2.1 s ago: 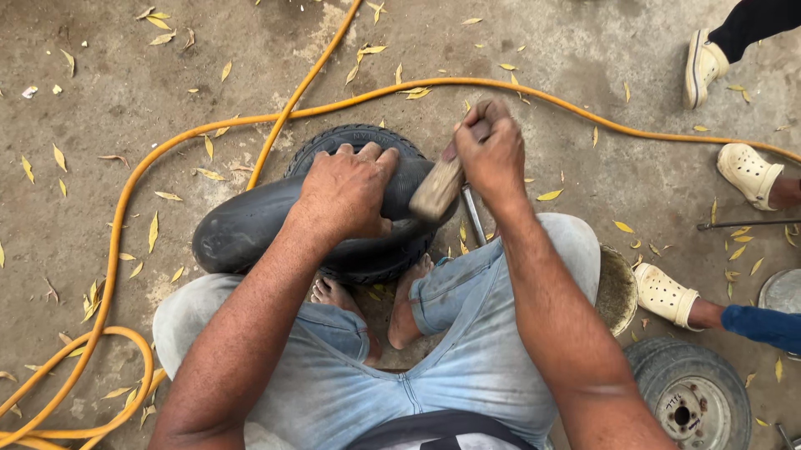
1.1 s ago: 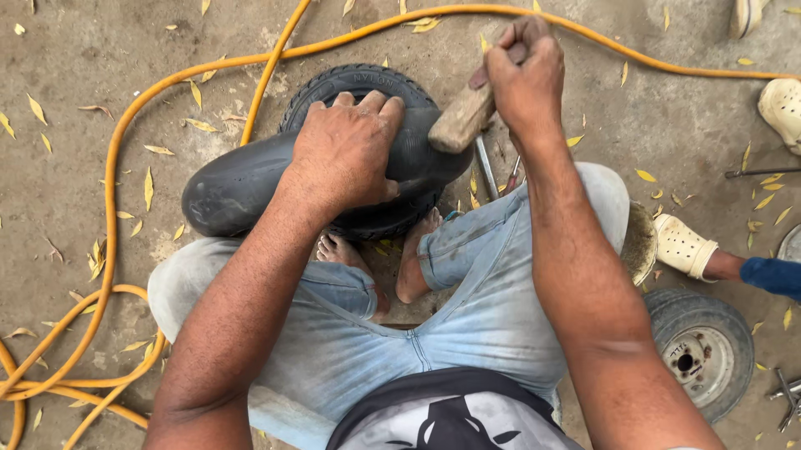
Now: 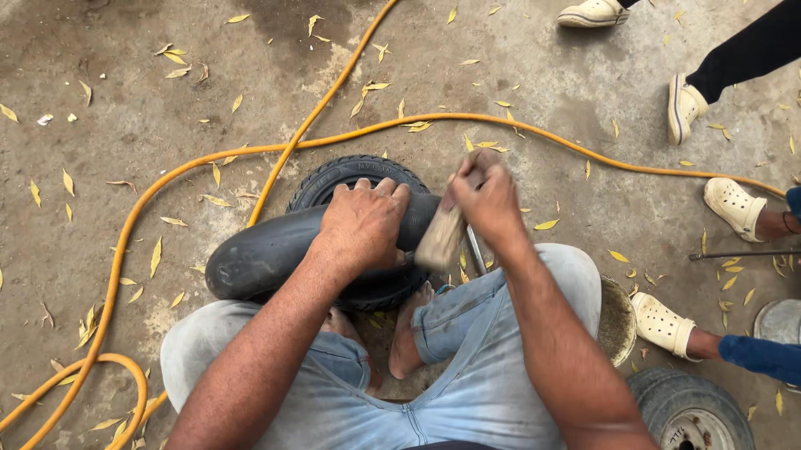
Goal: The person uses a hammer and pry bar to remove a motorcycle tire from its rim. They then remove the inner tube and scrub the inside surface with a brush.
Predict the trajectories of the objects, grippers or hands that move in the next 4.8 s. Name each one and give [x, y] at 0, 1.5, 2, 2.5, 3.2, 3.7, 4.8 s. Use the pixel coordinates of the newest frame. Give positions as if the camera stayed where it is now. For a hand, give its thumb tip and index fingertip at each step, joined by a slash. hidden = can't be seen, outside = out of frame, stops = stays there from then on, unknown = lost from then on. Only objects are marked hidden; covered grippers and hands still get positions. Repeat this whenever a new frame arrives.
wooden block wrapped in sandpaper: [451, 215] [425, 235] [449, 212] [416, 251] [423, 244] [454, 204] [428, 244]
right hand: [445, 183]/[452, 181] [435, 188]/[442, 184] [444, 181]/[451, 180] [420, 198]/[431, 194] [426, 198]/[434, 193] [458, 169]/[464, 168] [428, 195]/[437, 189]

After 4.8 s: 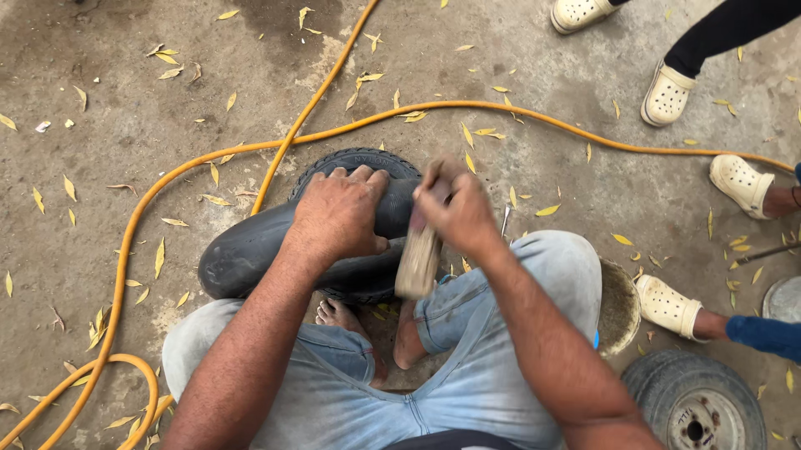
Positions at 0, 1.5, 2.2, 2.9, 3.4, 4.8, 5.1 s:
wooden block wrapped in sandpaper: [424, 235] [425, 212] [435, 195] [438, 191] [419, 245] [415, 268] [434, 227]
right hand: [422, 186]/[432, 180] [433, 169]/[439, 167] [440, 167]/[446, 164] [445, 163]/[449, 162] [421, 187]/[432, 180] [421, 192]/[430, 189] [435, 186]/[442, 180]

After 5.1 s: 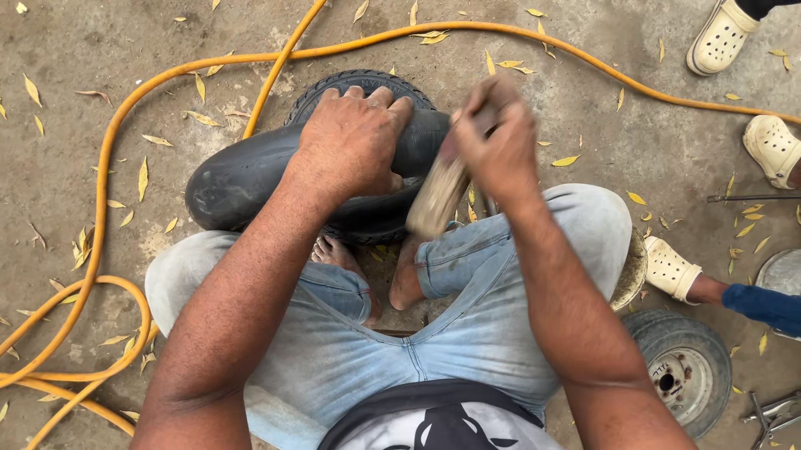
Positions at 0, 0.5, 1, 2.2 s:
black rubber inner tube: [300, 169] [307, 169] [316, 172] [317, 173]
wooden block wrapped in sandpaper: [451, 169] [447, 160] [457, 166] [468, 132]
left hand: [395, 190]/[399, 117] [401, 189]/[403, 126] [406, 194]/[413, 131] [397, 196]/[401, 128]
right hand: [456, 120]/[467, 113] [465, 109]/[469, 105] [455, 116]/[462, 112] [473, 95]/[483, 94]

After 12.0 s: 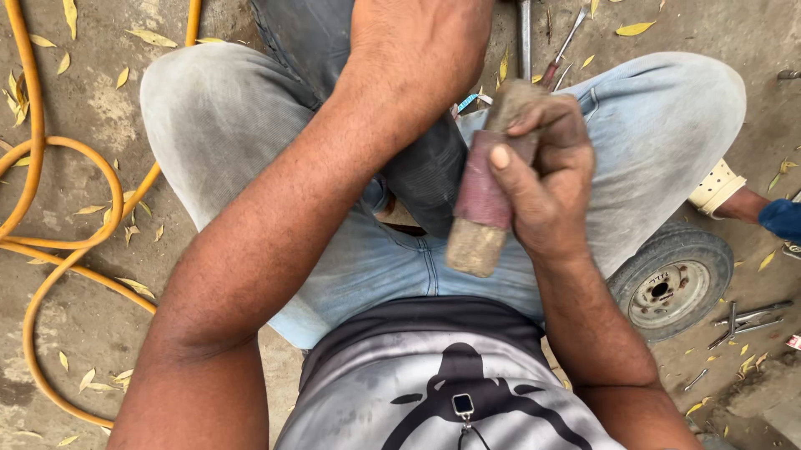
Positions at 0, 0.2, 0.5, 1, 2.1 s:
black rubber inner tube: hidden [368, 106] [382, 63] stops
wooden block wrapped in sandpaper: [494, 179] [570, 106] outside outside [637, 6]
right hand: [510, 131]/[537, 111] [566, 65]/outside outside outside [616, 2]/outside

